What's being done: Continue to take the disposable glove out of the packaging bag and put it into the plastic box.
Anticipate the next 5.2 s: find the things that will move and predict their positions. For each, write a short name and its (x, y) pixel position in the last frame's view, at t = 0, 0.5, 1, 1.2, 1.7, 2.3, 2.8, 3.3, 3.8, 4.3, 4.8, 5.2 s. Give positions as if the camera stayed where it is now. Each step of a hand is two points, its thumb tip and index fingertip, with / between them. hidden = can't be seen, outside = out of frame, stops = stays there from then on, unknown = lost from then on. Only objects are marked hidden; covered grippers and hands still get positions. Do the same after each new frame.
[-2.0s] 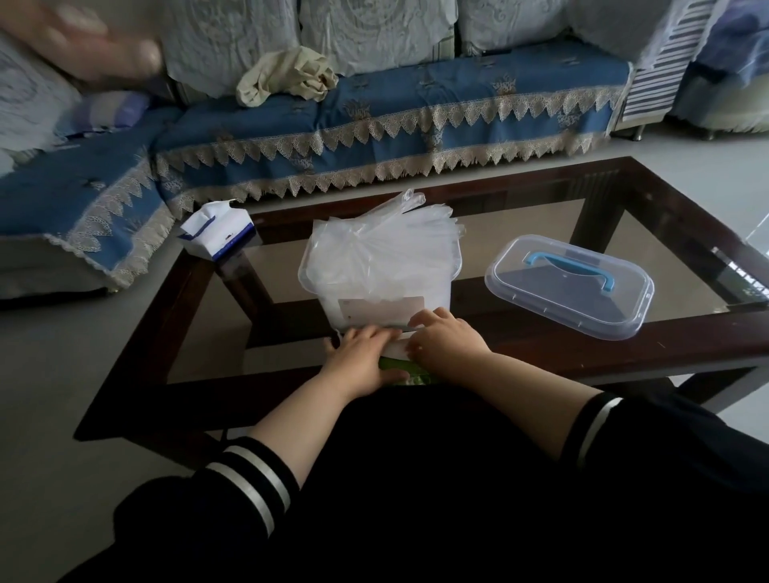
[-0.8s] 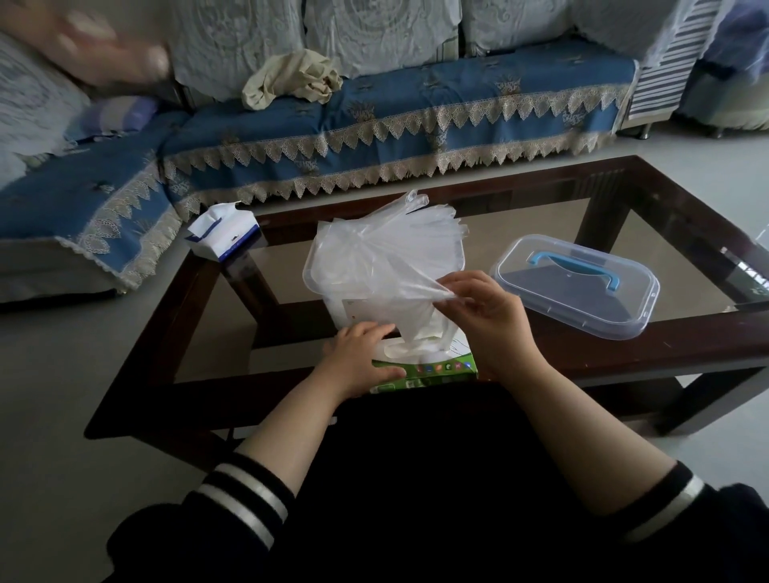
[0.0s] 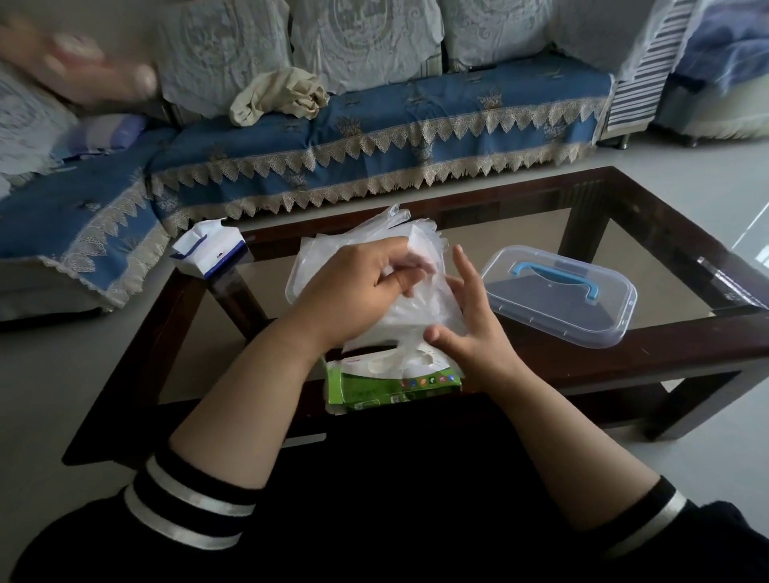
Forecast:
pile of clear disposable gloves: (361, 238) (361, 238) (361, 238) (361, 238) (361, 238) (355, 260) (356, 261) (362, 262) (356, 273) (350, 270) (358, 263) (358, 273)
clear disposable glove: (406, 295) (405, 229) (381, 245) (388, 243) (388, 243) hidden hidden hidden hidden hidden hidden hidden
left hand: (420, 270)/(433, 268) (343, 192)/(355, 165) (321, 231)/(303, 213) (314, 229)/(288, 213) (397, 355)/(388, 350) (312, 271)/(302, 265) (306, 286)/(286, 271) (327, 278)/(335, 272) (335, 292)/(334, 270) (308, 293)/(309, 279) (309, 296)/(305, 275) (293, 268)/(303, 247)
right hand: (420, 326)/(443, 250) (488, 275)/(498, 276) (447, 290)/(460, 282) (431, 301)/(441, 311) (391, 360)/(392, 352) (390, 228)/(407, 200) (394, 233)/(429, 206) (428, 182)/(430, 200) (351, 263)/(332, 250) (333, 231)/(354, 239) (310, 284)/(333, 256) (342, 223)/(345, 228)

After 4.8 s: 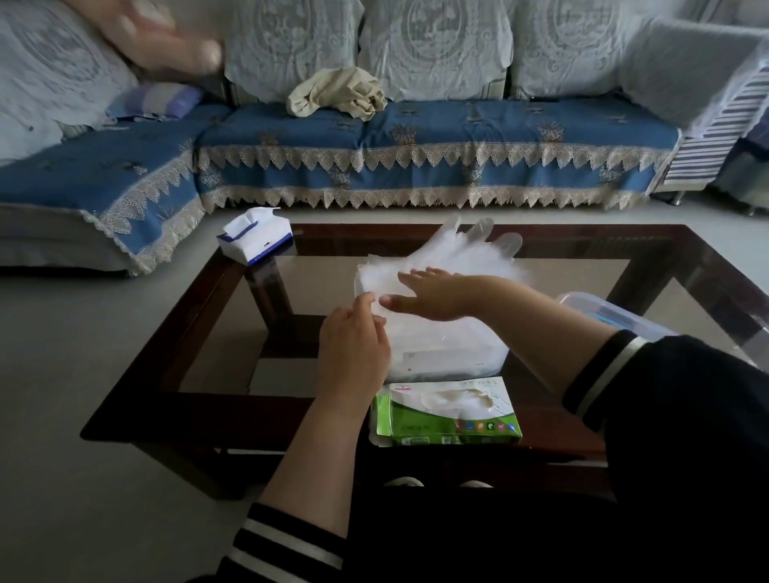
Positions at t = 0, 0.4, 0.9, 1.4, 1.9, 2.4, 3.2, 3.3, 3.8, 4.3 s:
pile of clear disposable gloves: (442, 291) (442, 302) (441, 294) (432, 319) (433, 322) (457, 315) stops
left hand: (376, 314)/(374, 290) (371, 284)/(384, 263) (415, 299)/(406, 287) (422, 301)/(412, 287) (405, 322)/(413, 311) (443, 341)/(450, 329) (438, 432)/(426, 381) (439, 440)/(429, 375) (434, 439)/(433, 370) (441, 436)/(437, 380)
right hand: (380, 302)/(400, 273) (426, 244)/(421, 248) (437, 263)/(439, 243) (429, 315)/(438, 293) (439, 327)/(445, 303) (459, 322)/(462, 338) (443, 397)/(440, 393) (438, 394)/(436, 393) (443, 393)/(443, 389) (446, 387)/(446, 388)

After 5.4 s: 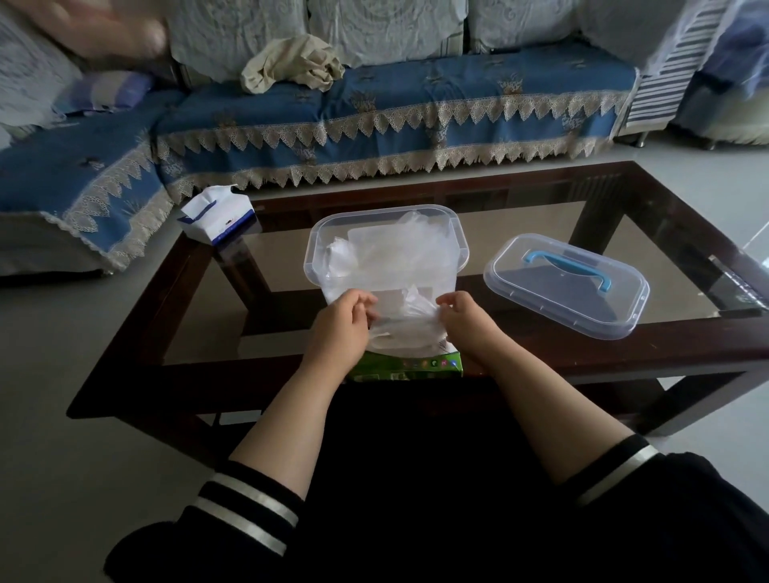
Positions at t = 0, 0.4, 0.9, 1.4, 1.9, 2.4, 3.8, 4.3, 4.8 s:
green and white glove package: (401, 362) (401, 362) (396, 354) (396, 345) (395, 345) (393, 346) (404, 357) (410, 355) (401, 354)
clear disposable glove: (405, 320) (423, 312) (415, 297) (412, 204) (398, 238) (401, 240) (389, 236) hidden hidden
clear disposable glove: hidden hidden hidden hidden hidden hidden (403, 333) (419, 294) (419, 295)
left hand: (364, 297)/(376, 302) (413, 289)/(407, 300) (402, 257)/(412, 250) (341, 144)/(357, 124) (324, 226)/(336, 227) (361, 260)/(337, 236) (399, 365)/(402, 327) (402, 366)/(396, 329) (380, 213)/(403, 239)
right hand: (440, 303)/(435, 310) (416, 323)/(432, 302) (421, 373)/(426, 306) (401, 351)/(422, 301) (402, 338)/(415, 307) (398, 342)/(391, 323) (406, 321)/(415, 318) (453, 268)/(443, 269) (434, 300)/(450, 234)

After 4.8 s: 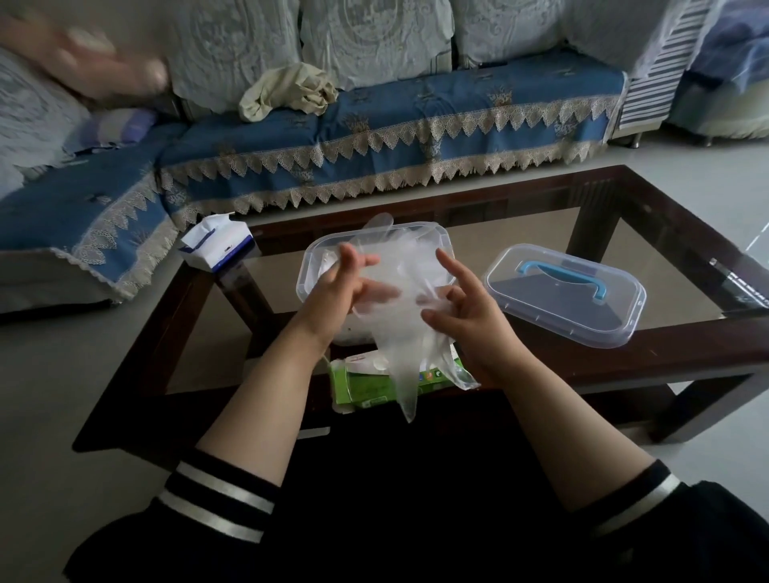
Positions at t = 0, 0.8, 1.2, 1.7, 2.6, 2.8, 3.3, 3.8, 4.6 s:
clear disposable glove: (406, 315) (405, 291) (385, 251) (395, 254) (379, 253) stops
clear disposable glove: hidden hidden hidden hidden hidden hidden (403, 353) (398, 353) (446, 308)
left hand: (359, 239)/(388, 261) (378, 228)/(407, 208) (335, 220)/(337, 209) (367, 267)/(334, 252) (394, 389)/(387, 333) (394, 385)/(388, 334) (398, 387)/(394, 339) (398, 381)/(392, 341) (369, 287)/(374, 289)
right hand: (422, 319)/(433, 253) (495, 253)/(500, 241) (510, 253)/(497, 253) (458, 271)/(456, 277) (389, 355)/(390, 350) (392, 353)/(398, 349) (414, 332)/(413, 337) (401, 331)/(402, 336) (470, 274)/(456, 267)

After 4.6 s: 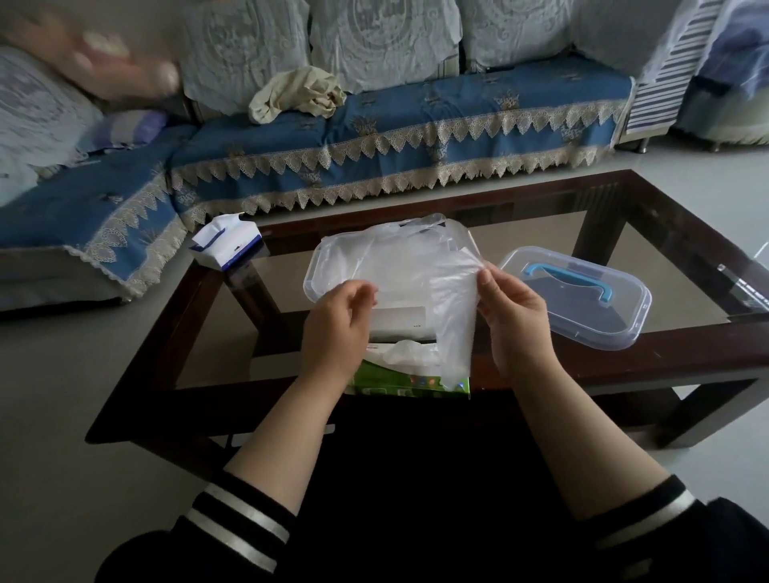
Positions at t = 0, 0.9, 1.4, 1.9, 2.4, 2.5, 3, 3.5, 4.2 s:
pile of clear disposable gloves: (387, 279) (387, 279) (387, 279) (382, 293) (375, 268) stops
clear disposable glove: (453, 307) (373, 242) (378, 251) (382, 286) hidden hidden hidden hidden hidden
clear disposable glove: hidden hidden hidden hidden hidden hidden (402, 346) (399, 331) (458, 271)
left hand: (379, 285)/(383, 287) (337, 215)/(352, 216) (351, 243)/(357, 221) (362, 291)/(365, 274) (384, 275)/(372, 290) (390, 297)/(384, 303) (383, 291)/(380, 288) (403, 376)/(395, 339) (401, 291)/(396, 292)
right hand: (477, 274)/(464, 267) (372, 267)/(380, 211) (366, 291)/(373, 235) (386, 299)/(382, 272) (401, 252)/(409, 258) (396, 299)/(408, 308) (395, 356)/(400, 338) (405, 318)/(404, 321) (448, 248)/(459, 236)

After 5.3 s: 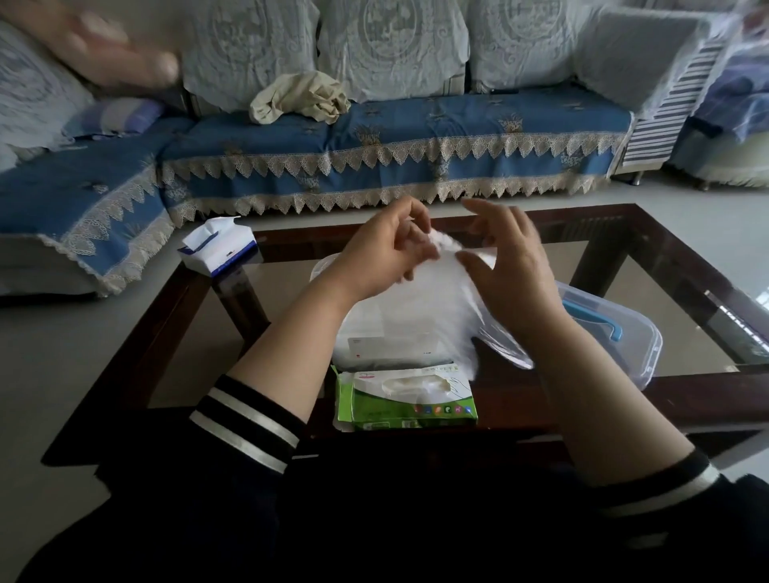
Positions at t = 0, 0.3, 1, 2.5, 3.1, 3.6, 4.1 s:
clear disposable glove: (445, 295) (416, 243) (389, 292) hidden hidden hidden hidden
clear disposable glove: hidden hidden hidden (408, 390) (404, 388) (421, 307) (417, 314)
left hand: (434, 247)/(423, 233) (368, 222)/(382, 203) (366, 315)/(362, 287) (405, 413)/(403, 372) (412, 420)/(408, 386) (404, 410)/(397, 370) (412, 271)/(383, 229)
right hand: (463, 254)/(469, 203) (409, 272)/(420, 231) (399, 309)/(407, 293) (409, 385)/(412, 385) (395, 378)/(399, 382) (462, 298)/(465, 282) (436, 312)/(461, 265)

